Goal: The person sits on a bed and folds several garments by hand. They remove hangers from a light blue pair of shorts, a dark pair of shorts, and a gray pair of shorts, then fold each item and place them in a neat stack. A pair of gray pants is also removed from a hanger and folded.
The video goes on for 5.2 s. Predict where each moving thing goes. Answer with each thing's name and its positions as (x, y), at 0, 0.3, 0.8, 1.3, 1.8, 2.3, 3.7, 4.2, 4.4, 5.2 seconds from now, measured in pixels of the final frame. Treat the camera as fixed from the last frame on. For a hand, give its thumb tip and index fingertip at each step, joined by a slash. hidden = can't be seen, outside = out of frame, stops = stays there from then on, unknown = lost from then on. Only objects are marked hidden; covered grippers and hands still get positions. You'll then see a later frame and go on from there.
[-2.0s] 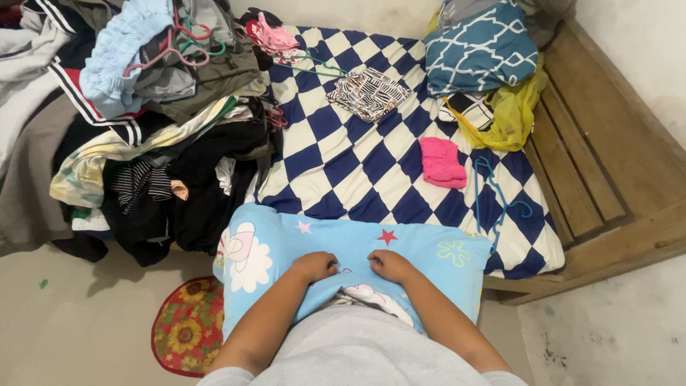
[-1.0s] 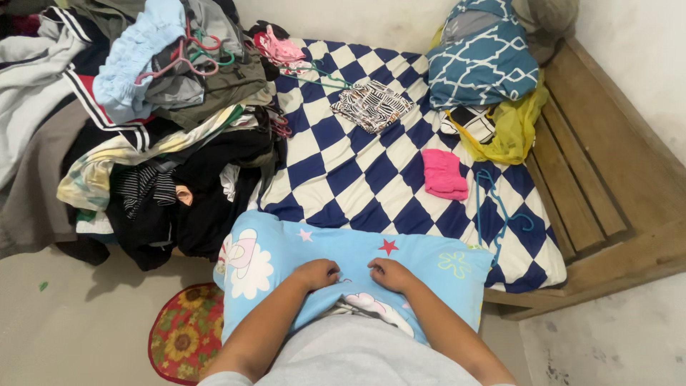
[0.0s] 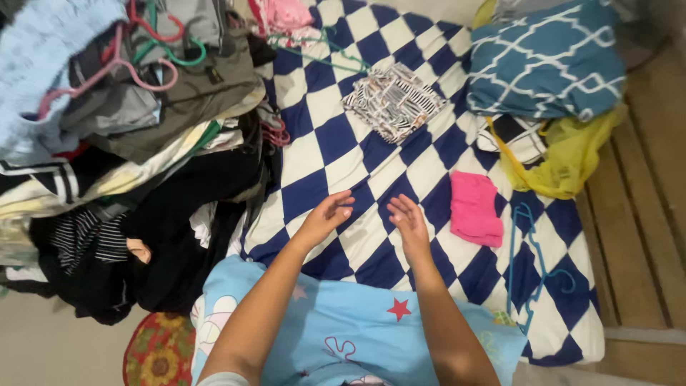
light blue shorts: (38, 70) (38, 70) (38, 70) (38, 70) (209, 82) (354, 182) (348, 217) (331, 217) (315, 212) (343, 204)
pink plastic hanger: (107, 64) (107, 64) (107, 64) (107, 64) (337, 28) (398, 191) (408, 165) (415, 154) (397, 151) (498, 224)
gray and dark shorts bunched on hangers: (118, 91) (118, 91) (118, 91) (118, 91) (232, 107) (320, 119) (343, 132) stops
left hand: (347, 211)/(348, 193) (340, 209)/(340, 192) (270, 183)/(269, 172) (184, 200)/(187, 185) (210, 174)/(213, 157) (329, 200)/(326, 185) (327, 232)/(325, 196) (359, 250)/(358, 236) (355, 216)/(346, 206) (344, 182)/(343, 176)
right hand: (397, 214)/(402, 196) (389, 208)/(392, 192) (293, 152)/(291, 134) (196, 27)/(188, 36) (415, 33)/(394, 43) (438, 184)/(428, 180) (431, 209)/(418, 217) (432, 194)/(413, 193) (396, 187)/(383, 186) (520, 232)/(522, 232)

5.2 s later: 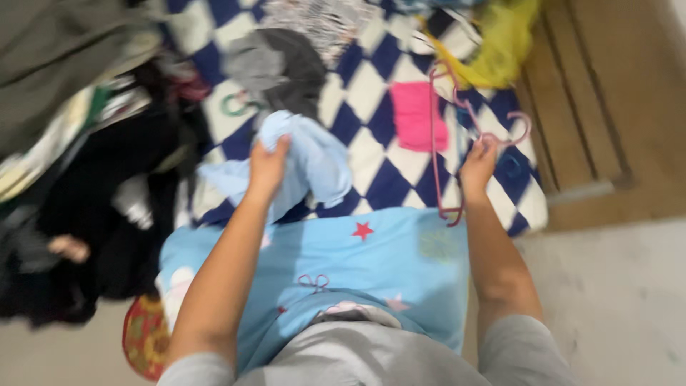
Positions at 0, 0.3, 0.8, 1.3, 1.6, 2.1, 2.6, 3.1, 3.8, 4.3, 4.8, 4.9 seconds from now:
light blue shorts: (292, 163) (295, 169) (287, 168) (284, 166) (293, 178) (293, 178) (293, 178) (286, 179) (291, 171) (278, 83) (309, 143) (309, 146)
pink plastic hanger: (459, 134) (496, 154) (484, 149) (480, 153) (523, 124) (519, 167) (474, 156) (474, 152) (413, 165) stops
left hand: (286, 136)/(285, 129) (319, 160)/(318, 155) (330, 172)/(330, 169) (321, 176)/(321, 170) (337, 168)/(302, 136) (374, 165)/(398, 145) (358, 180)/(368, 144) (306, 220)/(311, 206) (281, 230)/(280, 227) (168, 83)/(133, 43) (269, 203)/(262, 192) (285, 201)/(269, 185)
right hand: (481, 135)/(484, 134) (507, 160)/(502, 159) (449, 172)/(463, 160) (474, 202)/(479, 198) (473, 179)/(478, 172) (431, 176)/(409, 167) (450, 197)/(443, 192) (469, 202)/(474, 194) (352, 209)/(352, 198) (408, 84)/(419, 53) (366, 193)/(365, 189) (361, 190)/(366, 183)

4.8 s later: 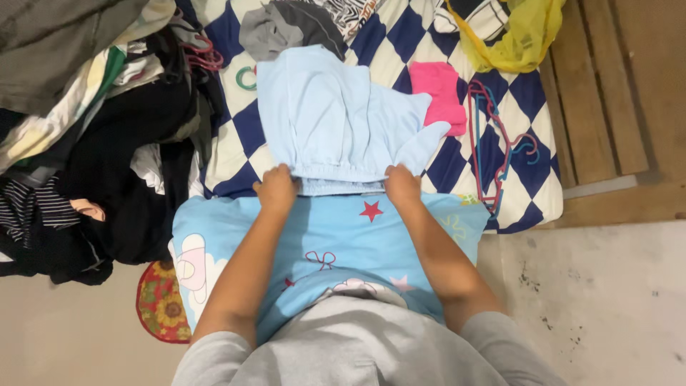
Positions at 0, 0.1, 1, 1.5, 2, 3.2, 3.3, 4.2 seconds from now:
light blue shorts: (338, 123) (338, 126) (326, 152) (342, 84) (311, 87) (292, 168) (309, 157) (373, 148)
left hand: (292, 182)/(285, 171) (308, 181)/(294, 164) (364, 108)/(384, 111) (399, 63)/(403, 52) (232, 44)/(221, 41) (330, 108)/(333, 114) (327, 105)/(329, 112) (352, 209)/(378, 151)
right hand: (389, 179)/(389, 175) (384, 176)/(390, 169) (383, 97)/(382, 94) (365, 153)/(340, 164) (413, 99)/(397, 98) (349, 162)/(344, 145) (388, 120)/(391, 102) (347, 192)/(337, 177)

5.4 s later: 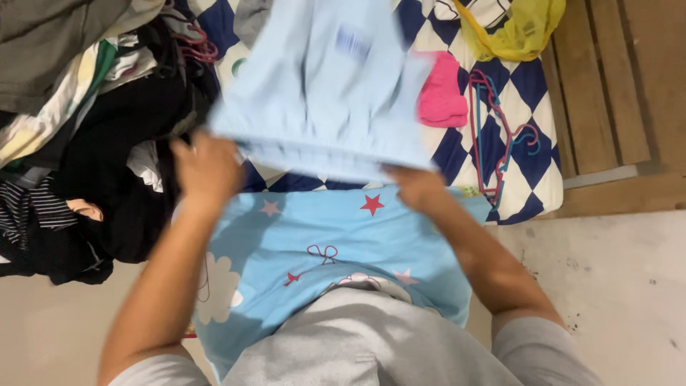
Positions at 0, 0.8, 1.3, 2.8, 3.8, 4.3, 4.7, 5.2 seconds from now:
light blue shorts: (327, 91) (341, 133) (313, 141) (332, 161) (343, 129) (349, 106) (355, 78) (352, 132)
left hand: (235, 160)/(228, 147) (331, 146)/(330, 142) (269, 205)/(266, 192) (275, 203)/(272, 196) (266, 117)/(264, 105) unknown
right hand: (402, 189)/(385, 163) (365, 209)/(357, 199) (384, 209)/(377, 194) (382, 194)/(376, 188) (430, 121)/(432, 108) unknown

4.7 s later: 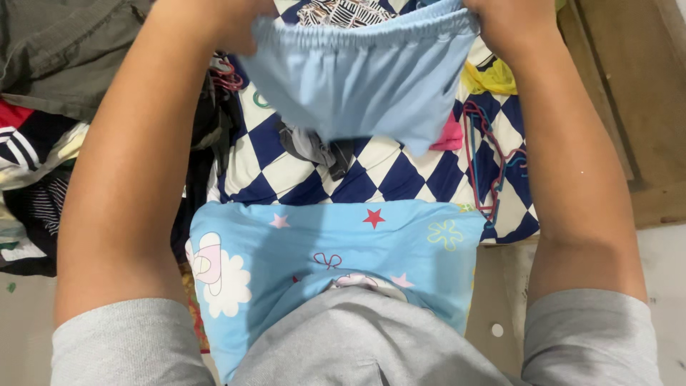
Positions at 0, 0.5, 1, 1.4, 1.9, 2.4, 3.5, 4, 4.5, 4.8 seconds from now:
light blue shorts: (359, 75) (354, 114) (353, 82) (382, 101) (379, 128) (366, 105) (446, 110) (397, 97) (368, 88) (352, 62)
gray and dark shorts bunched on hangers: (316, 148) (316, 148) (316, 148) (316, 148) (316, 148) (316, 148) (304, 82) (268, 80) stops
left hand: (244, 61)/(262, 27) (337, 83)/(333, 75) (262, 36)/(255, 5) (267, 76)/(264, 56) (384, 76)/(388, 57) (379, 81)/(387, 59) (325, 148)/(331, 147) (318, 152)/(321, 117) (340, 74)/(339, 55) (318, 87)/(316, 80)

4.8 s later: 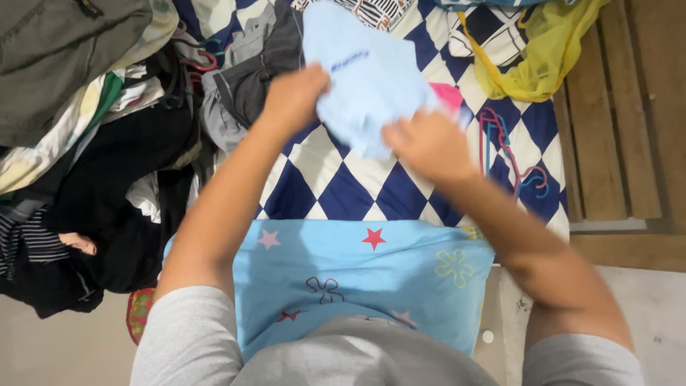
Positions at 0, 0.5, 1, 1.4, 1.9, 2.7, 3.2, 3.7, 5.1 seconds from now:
light blue shorts: (364, 80) (357, 170) (349, 182) (354, 174) (344, 189) (337, 186) (339, 182) (335, 158) (453, 210)
left hand: (322, 102)/(321, 94) (309, 190)/(314, 184) (345, 205)/(347, 190) (381, 234)/(381, 205) (388, 218)/(389, 195) (320, 263)/(347, 242) (331, 227)/(338, 219) (308, 154)/(296, 147) (419, 150)/(402, 149)
right hand: (398, 149)/(392, 137) (353, 253)/(346, 243) (384, 201)/(385, 194) (402, 153)/(403, 158) (374, 153)/(381, 135) (380, 255)/(360, 227) (382, 215)/(383, 216) (368, 151)/(375, 147) (468, 226)/(461, 216)

